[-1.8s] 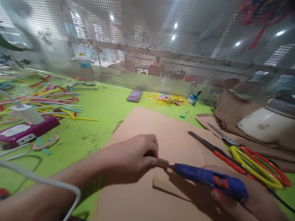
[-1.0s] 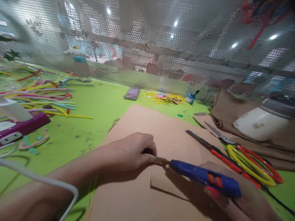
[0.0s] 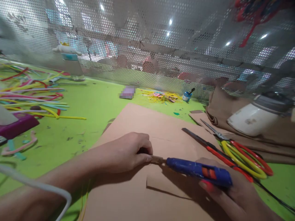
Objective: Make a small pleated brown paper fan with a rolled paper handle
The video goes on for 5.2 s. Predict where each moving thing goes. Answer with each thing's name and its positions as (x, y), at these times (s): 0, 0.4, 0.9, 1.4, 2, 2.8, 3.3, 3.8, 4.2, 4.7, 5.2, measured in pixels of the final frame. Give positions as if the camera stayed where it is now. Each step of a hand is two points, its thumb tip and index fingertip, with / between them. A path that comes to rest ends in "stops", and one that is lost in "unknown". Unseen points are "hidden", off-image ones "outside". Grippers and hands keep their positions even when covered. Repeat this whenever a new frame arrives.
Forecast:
blue hot glue gun: (200, 171) (198, 171) (197, 170) (197, 168) (198, 170) (198, 158) (196, 155) (193, 154) (194, 157) stops
right hand: (201, 181)/(194, 176) (200, 180)/(194, 178) (198, 179)/(192, 181) (200, 177)/(191, 175) (200, 179)/(191, 174) (200, 163)/(205, 182) (198, 162)/(202, 182) (194, 157)/(200, 180) (194, 160)/(202, 182) (194, 160)/(201, 183) (193, 161)/(198, 182)

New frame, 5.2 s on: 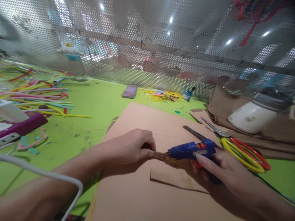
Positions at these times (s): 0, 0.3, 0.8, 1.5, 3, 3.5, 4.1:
blue hot glue gun: (194, 151) (199, 155) (197, 154) (196, 154) (202, 158) (201, 160) (195, 160)
left hand: (156, 154)/(154, 157) (153, 156)/(152, 158) (149, 157)/(151, 159) stops
right hand: (193, 155)/(198, 175) (199, 158)/(203, 177) (196, 159)/(202, 174) (196, 159)/(208, 178) (202, 163)/(205, 176) (201, 165)/(189, 164) (195, 166)/(189, 172)

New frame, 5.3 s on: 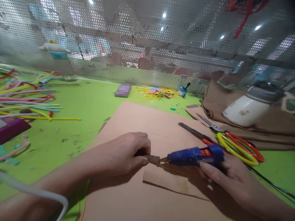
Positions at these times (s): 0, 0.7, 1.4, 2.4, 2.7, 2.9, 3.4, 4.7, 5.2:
blue hot glue gun: (197, 157) (202, 153) (204, 155) (204, 154) (202, 154) (203, 152) (201, 155) hidden (202, 154)
pleated brown paper piece: (151, 159) (150, 155) (151, 150) (154, 154) stops
left hand: (144, 158)/(145, 162) (154, 155)/(145, 156) (153, 160)/(149, 163) (155, 157)/(157, 162) (155, 158)/(158, 162) (153, 158)/(156, 164) (154, 158)/(156, 165) (152, 156)/(152, 166) (152, 157)/(151, 165)
right hand: (198, 161)/(207, 178) (203, 159)/(205, 175) (205, 160)/(204, 174) (204, 163)/(201, 173) (203, 160)/(192, 160) (204, 160)/(203, 171) (202, 163)/(193, 165) unknown

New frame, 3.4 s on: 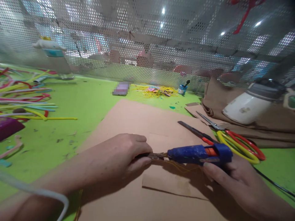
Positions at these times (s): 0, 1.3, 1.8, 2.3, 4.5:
blue hot glue gun: (200, 155) hidden (202, 153) (203, 153) (207, 162)
left hand: (152, 158)/(154, 165) (150, 156)/(150, 166) (150, 157)/(149, 166) (149, 159)/(151, 166) (150, 158)/(145, 171)

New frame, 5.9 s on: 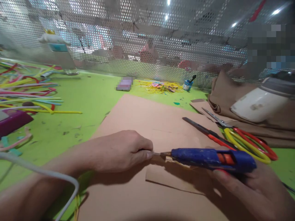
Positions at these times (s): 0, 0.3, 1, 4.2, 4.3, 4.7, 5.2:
blue hot glue gun: (213, 160) (208, 162) (208, 162) hidden (205, 142) (196, 141) (210, 130)
pleated brown paper piece: (155, 156) (155, 156) (155, 156) (152, 157) (151, 156) (150, 154) (151, 148)
left hand: (155, 154)/(142, 166) (157, 153)/(142, 166) (153, 153)/(142, 166) (149, 159)/(149, 160) (147, 157)/(148, 159) (145, 155)/(145, 157) (146, 152)/(146, 153)

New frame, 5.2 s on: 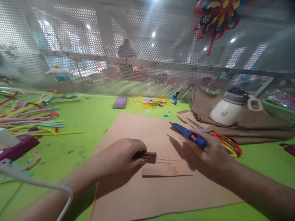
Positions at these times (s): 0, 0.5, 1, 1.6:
blue hot glue gun: (189, 136) (187, 132) (184, 127) (192, 128)
right hand: (190, 142)/(185, 134) (192, 135)/(186, 129) (188, 131)/(184, 125) (202, 131)/(191, 127)

